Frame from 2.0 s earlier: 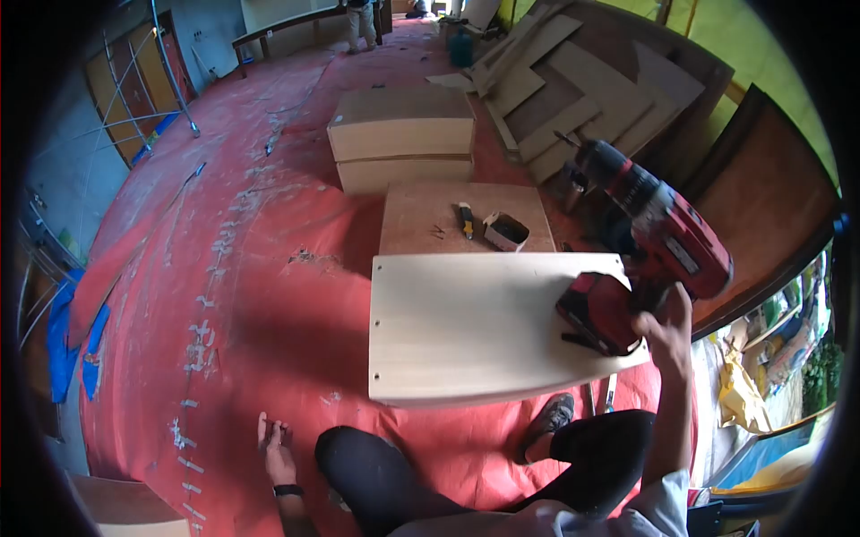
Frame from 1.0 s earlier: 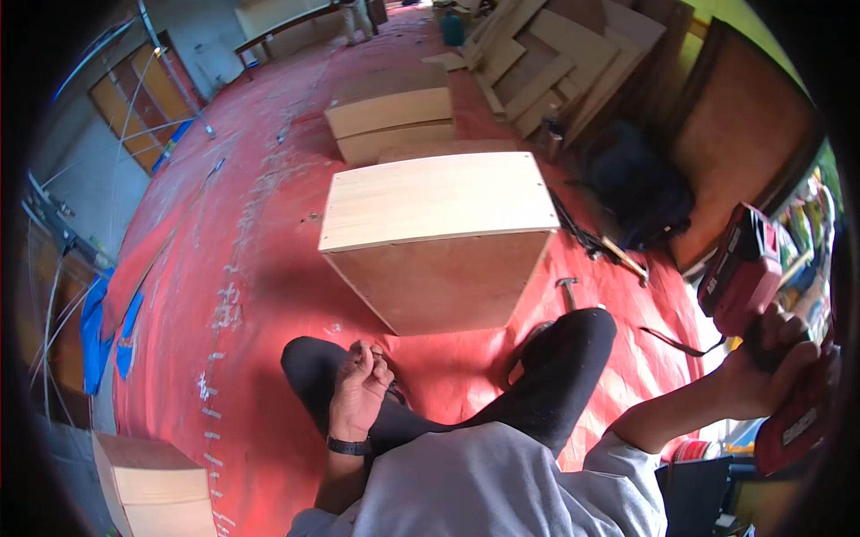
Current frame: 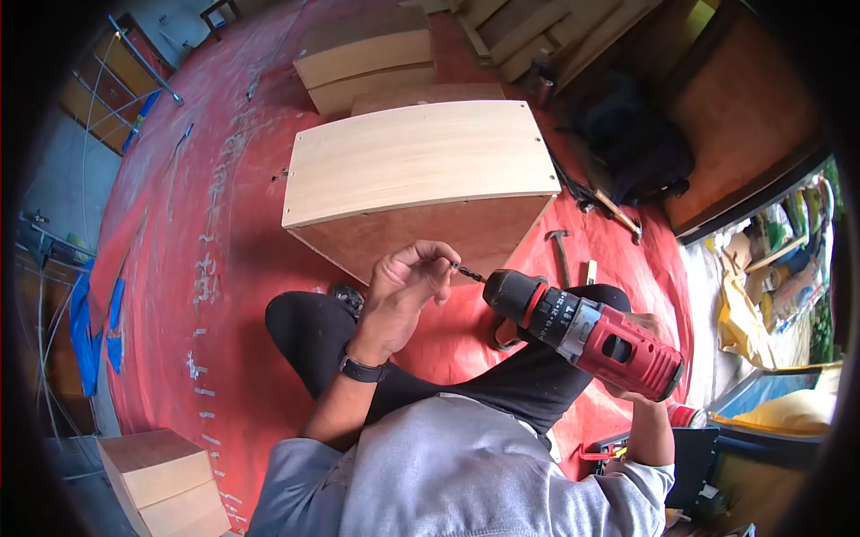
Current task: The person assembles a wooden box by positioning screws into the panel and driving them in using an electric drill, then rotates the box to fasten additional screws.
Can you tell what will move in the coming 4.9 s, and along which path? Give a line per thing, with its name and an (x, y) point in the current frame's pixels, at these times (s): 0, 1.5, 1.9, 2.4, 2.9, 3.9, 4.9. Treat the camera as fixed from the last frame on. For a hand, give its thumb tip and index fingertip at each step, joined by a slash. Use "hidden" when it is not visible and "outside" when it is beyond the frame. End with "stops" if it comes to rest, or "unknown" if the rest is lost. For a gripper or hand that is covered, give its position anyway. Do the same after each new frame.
red cordless drill: (598, 338) (663, 60) (615, 54) (600, 54) (597, 51) (582, 61) (575, 69)
small dark screw: (456, 266) (543, 130) (541, 135) stops
left hand: (446, 262)/(454, 258) (561, 121)/(563, 109) (547, 128)/(553, 115) (539, 131)/(546, 118) outside (617, 8)/(576, 4) (610, 14)/(571, 13)
right hand: (584, 369)/(594, 329) (670, 98)/(666, 76) (625, 90)/(622, 76) (617, 92)/(619, 80) (621, 92)/(635, 80) (618, 90)/(628, 80) (618, 91)/(620, 82)

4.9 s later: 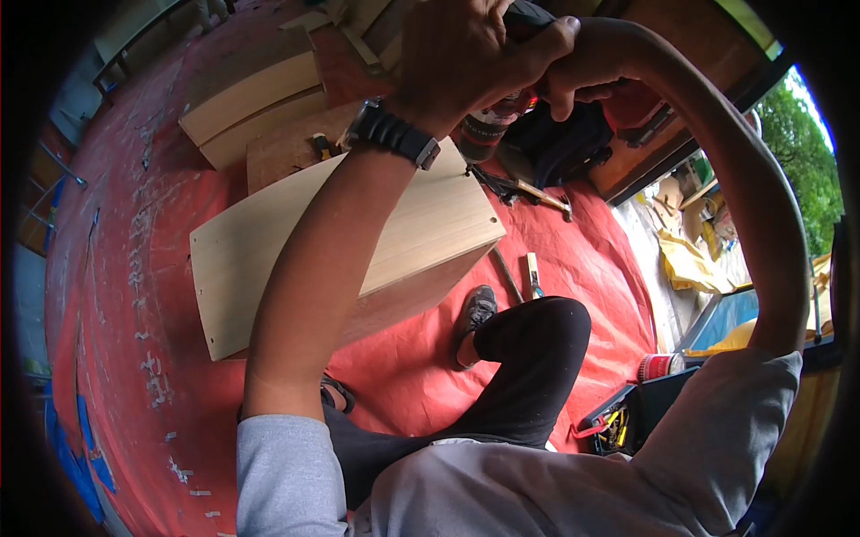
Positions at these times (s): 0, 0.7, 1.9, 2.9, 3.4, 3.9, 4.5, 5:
red cordless drill: (517, 94) (515, 100) (510, 103) (579, 54) (623, 144) (597, 145) (172, 176) (123, 193)
small dark screw: hidden hidden hidden hidden (321, 284) (283, 329) (209, 309) (189, 296)
left hand: (580, 23)/(516, 20) (574, 28)/(509, 27) (558, 35)/(497, 35) (375, 109)/(390, 109) (322, 285)/(334, 249) (274, 343)/(289, 316) (218, 313)/(211, 287) (181, 288)/(186, 274)
right hand: (566, 109)/(568, 97) (562, 111)/(569, 99) (554, 114)/(560, 99) (600, 107)/(574, 67) (642, 228)/(618, 128) (630, 252)/(591, 226) (278, 295)/(153, 148) (160, 218)/(148, 200)

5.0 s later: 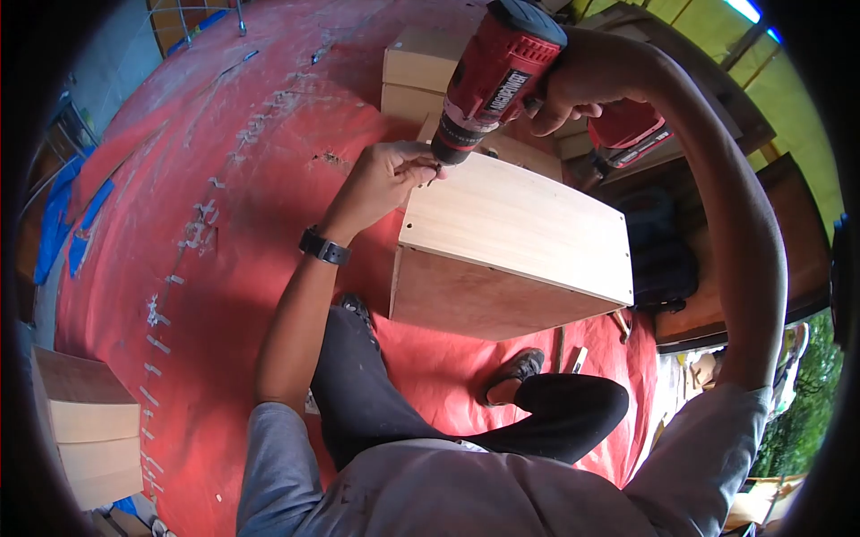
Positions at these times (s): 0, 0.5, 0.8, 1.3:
red cordless drill: (524, 83) (506, 81) (502, 81) (495, 81)

